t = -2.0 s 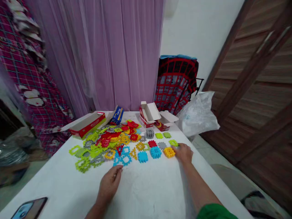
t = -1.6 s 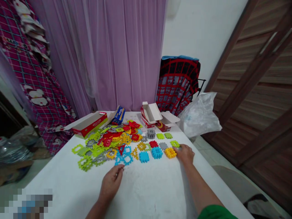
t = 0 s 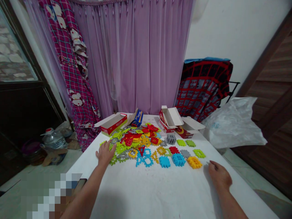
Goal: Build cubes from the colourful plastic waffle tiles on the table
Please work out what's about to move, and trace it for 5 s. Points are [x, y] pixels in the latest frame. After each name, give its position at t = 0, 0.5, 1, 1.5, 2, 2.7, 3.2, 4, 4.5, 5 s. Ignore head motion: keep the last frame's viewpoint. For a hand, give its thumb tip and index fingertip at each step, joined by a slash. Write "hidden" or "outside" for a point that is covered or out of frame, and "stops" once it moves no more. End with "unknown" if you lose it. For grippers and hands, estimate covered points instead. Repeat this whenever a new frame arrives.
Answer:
blue square waffle tile: [148, 161] [148, 161] [148, 161] [148, 161] [155, 163] [150, 156] [153, 161] [155, 165] [155, 167] [177, 156]
blue triangular waffle tile: [139, 160] [144, 164] [144, 166] [149, 172] [150, 170] [152, 168] stops
lime green square frame tile: [104, 144] [106, 144] [114, 143] [120, 143] stops
lime green square waffle tile: [112, 159] [117, 162] [122, 164] stops
yellow tile with round hole: [133, 154] [136, 155] [137, 156] [141, 160] hidden hidden hidden [143, 157] stops
left hand: [114, 144]/[112, 141] [130, 147]/[126, 143] [126, 145]/[124, 142] [138, 153]/[134, 145] [155, 170]/[155, 167] [145, 152]/[144, 155] [149, 160]/[148, 162] [152, 165]/[151, 168] [151, 164]/[150, 168] [150, 162]/[151, 165]
right hand: [211, 164]/[210, 162] [211, 163]/[209, 162] [210, 163]/[208, 163] [212, 164]/[209, 162] [211, 167]/[208, 164] [208, 172]/[205, 166] [157, 166]/[157, 162] [160, 165]/[158, 162] [157, 177]/[158, 163] [175, 164]/[180, 159]

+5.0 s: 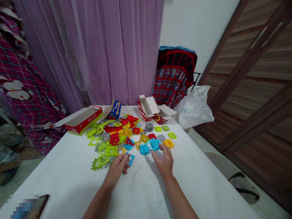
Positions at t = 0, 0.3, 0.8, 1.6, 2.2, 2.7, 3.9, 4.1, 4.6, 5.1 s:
right hand: [153, 150]/[157, 145] [158, 146]/[163, 144] [157, 146]/[162, 144] [157, 147]/[162, 144] [157, 147]/[162, 145] [157, 148]/[162, 145] [157, 148]/[162, 144] [157, 148]/[162, 144] [157, 147]/[162, 144] [168, 149]/[165, 147]

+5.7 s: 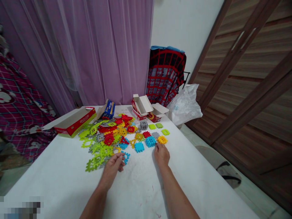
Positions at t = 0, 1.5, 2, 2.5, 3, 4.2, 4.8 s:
left hand: [124, 156]/[125, 155] [124, 155]/[125, 155] [124, 156]/[125, 155] [124, 156]/[125, 155] [125, 155]/[125, 155] [113, 144]/[115, 145] [98, 139]/[103, 134]

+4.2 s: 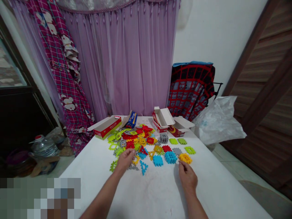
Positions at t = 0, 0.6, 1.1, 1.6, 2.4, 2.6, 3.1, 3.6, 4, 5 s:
grey square waffle tile: hidden hidden [123, 142] [142, 152] [152, 166] [152, 165] [151, 165] [150, 164] [160, 155] [163, 136]
left hand: [134, 151]/[135, 153] [122, 144]/[126, 140] [123, 141]/[125, 141] [140, 149]/[138, 148] [146, 168]/[147, 161] [146, 163]/[146, 164] [147, 163]/[146, 170] [147, 162]/[146, 169] [141, 161]/[145, 166] [139, 159]/[144, 165]
right hand: [181, 165]/[179, 162] [181, 164]/[178, 162] [181, 163]/[178, 161] [175, 164]/[172, 161] [156, 163]/[155, 162] [156, 164]/[157, 163] [152, 172]/[155, 163] [152, 172]/[154, 165] [161, 162]/[165, 157] [164, 136]/[170, 137]

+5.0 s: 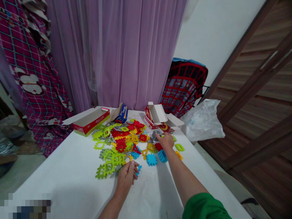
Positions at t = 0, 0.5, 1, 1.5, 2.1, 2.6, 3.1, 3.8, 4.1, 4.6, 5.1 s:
right hand: [157, 134]/[162, 134] [157, 135]/[163, 134] [164, 140]/[159, 139] [161, 138]/[157, 138] [161, 139]/[157, 139] [160, 139]/[157, 138] [161, 137]/[158, 132] stops

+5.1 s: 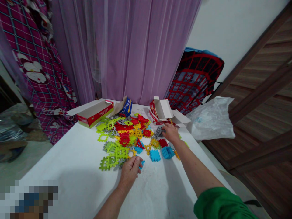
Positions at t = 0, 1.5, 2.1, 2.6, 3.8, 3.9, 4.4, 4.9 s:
right hand: [163, 133]/[161, 129] [163, 133]/[161, 130] [162, 129]/[166, 125] [158, 129]/[165, 124] [158, 125]/[165, 125] [163, 124]/[165, 125] [166, 133]/[164, 126] [169, 131]/[167, 127]

